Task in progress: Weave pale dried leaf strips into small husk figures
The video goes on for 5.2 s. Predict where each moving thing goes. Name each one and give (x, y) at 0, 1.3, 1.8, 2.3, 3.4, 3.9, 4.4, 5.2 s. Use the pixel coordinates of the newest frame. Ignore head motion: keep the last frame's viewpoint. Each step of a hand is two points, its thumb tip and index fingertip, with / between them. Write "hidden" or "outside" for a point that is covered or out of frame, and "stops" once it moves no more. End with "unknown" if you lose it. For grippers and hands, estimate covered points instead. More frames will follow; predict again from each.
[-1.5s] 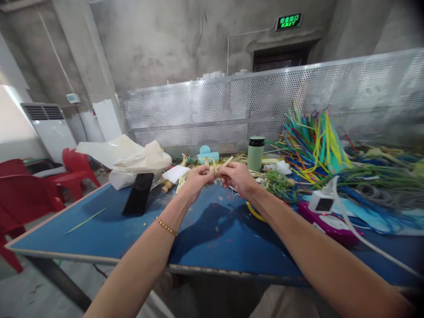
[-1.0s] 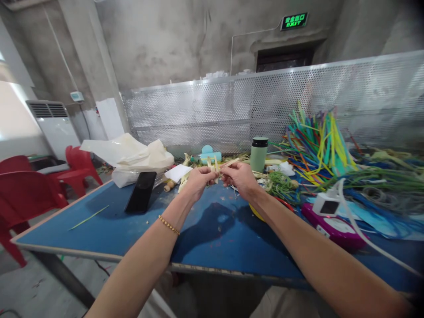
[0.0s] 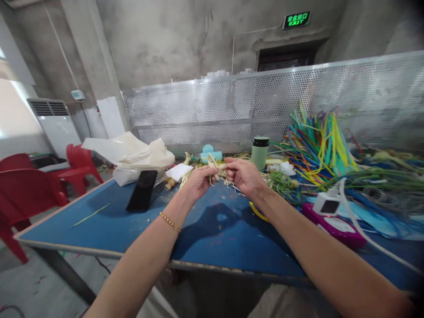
left hand: (220, 172)/(218, 170) (219, 176)/(219, 175) (223, 177)/(219, 176) (225, 178)/(220, 180) (224, 186)/(220, 187) (224, 188)/(224, 186) (225, 181)/(220, 182) (227, 184)/(223, 185)
right hand: (226, 167)/(227, 161) (225, 167)/(228, 169) (220, 168)/(220, 170) (223, 170)/(228, 176) (222, 177)/(225, 180) (221, 181)/(220, 177) (220, 169)/(229, 176) (218, 174)/(223, 176)

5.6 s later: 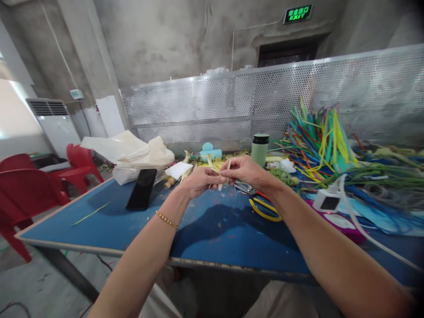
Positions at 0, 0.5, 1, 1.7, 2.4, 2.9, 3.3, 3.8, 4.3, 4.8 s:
left hand: (229, 180)/(226, 182) (225, 171)/(217, 177) (223, 175)/(221, 173) (228, 174)/(224, 177) (219, 167)/(217, 171) (217, 168)/(217, 169) (215, 168)/(216, 166) (220, 168)/(218, 168) (223, 169)/(221, 171) (226, 169)/(224, 170)
right hand: (218, 173)/(223, 174) (220, 171)/(224, 173) (220, 172)/(224, 173) (218, 167)/(229, 174) (216, 170)/(225, 179) (219, 170)/(226, 179) (217, 173)/(228, 180) (218, 171)/(225, 178) (220, 164)/(225, 173) (222, 161)/(229, 167)

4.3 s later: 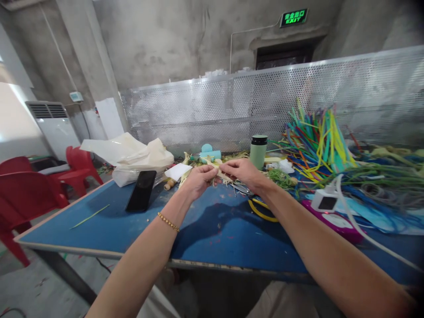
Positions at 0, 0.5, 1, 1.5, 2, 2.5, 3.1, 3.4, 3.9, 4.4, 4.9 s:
left hand: (222, 170)/(220, 172) (224, 170)/(223, 172) (225, 172)/(224, 175) (224, 175)/(223, 180) (224, 175)/(223, 178) (227, 178)/(223, 183) (217, 167)/(212, 168) (221, 173)/(218, 176) (218, 171)/(217, 174) (216, 168)/(212, 170) (219, 170)/(215, 173)
right hand: (219, 165)/(224, 174) (220, 163)/(228, 168) (220, 162)/(229, 168) (226, 160)/(227, 164) (219, 169)/(223, 174) (219, 170)/(222, 176) (216, 172)/(220, 177) (220, 172)/(223, 177) (223, 170)/(223, 172) (214, 176)/(221, 184) (218, 178)/(221, 184)

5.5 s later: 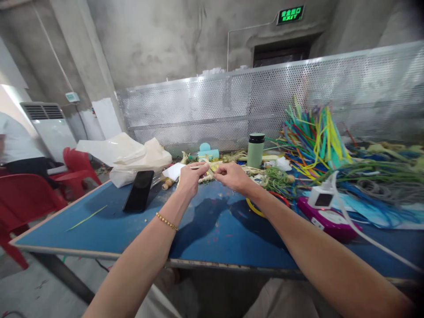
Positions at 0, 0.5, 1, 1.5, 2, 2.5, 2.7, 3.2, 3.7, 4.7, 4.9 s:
small pale woven husk figure: (209, 169) (214, 169) (214, 168) (214, 167) (214, 167) (214, 168) (215, 169) (216, 169) (217, 170) stops
left hand: (212, 166)/(207, 165) (217, 167)/(213, 166) (222, 169)/(214, 170) (222, 168)/(214, 167) (219, 171)/(216, 168) (218, 167)/(216, 166) (221, 170)/(221, 169) (221, 169)/(221, 172) (221, 169)/(222, 173) (220, 176)/(218, 180) (224, 179)/(221, 180)
right hand: (217, 176)/(218, 181) (215, 162)/(220, 168) (215, 165)/(218, 171) (216, 163)/(222, 169) (217, 164)/(222, 170) (217, 161)/(223, 171) (217, 162)/(220, 169) (217, 162)/(224, 168) (218, 162)/(225, 168) (221, 161)/(229, 173) (217, 167)/(223, 174)

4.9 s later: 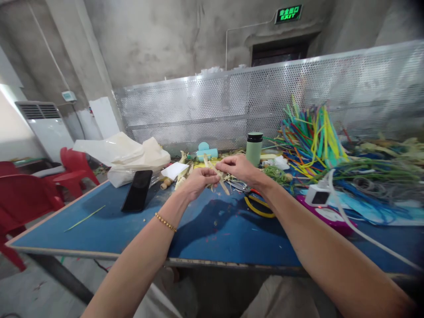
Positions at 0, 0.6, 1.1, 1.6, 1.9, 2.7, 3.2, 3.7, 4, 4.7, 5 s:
left hand: (222, 178)/(219, 179) (223, 177)/(221, 179) (224, 179)/(221, 182) (221, 175)/(220, 176) (219, 174)/(217, 174) (217, 174)/(214, 174) (217, 177)/(214, 174) (216, 177)/(212, 174) (214, 176)/(210, 173) (216, 177)/(211, 172) (220, 172)/(219, 175)

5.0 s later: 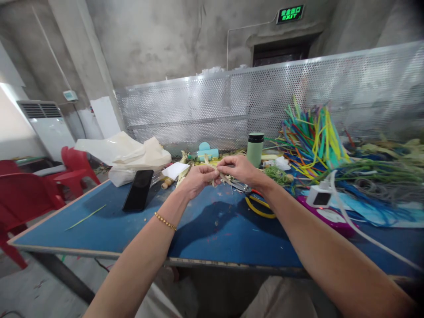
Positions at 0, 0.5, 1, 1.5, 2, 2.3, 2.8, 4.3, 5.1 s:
left hand: (221, 173)/(220, 175) (215, 166)/(211, 169) (218, 168)/(216, 171) (217, 169)/(215, 171) (215, 169)/(213, 172) (217, 169)/(215, 171) (218, 168)/(215, 172) (225, 178)/(223, 184) (224, 180)/(222, 181)
right hand: (218, 169)/(217, 172) (219, 164)/(219, 169) (217, 168)/(219, 172) (216, 168)/(218, 171) (217, 168)/(218, 171) (217, 168)/(220, 171) (218, 160)/(224, 166) unknown

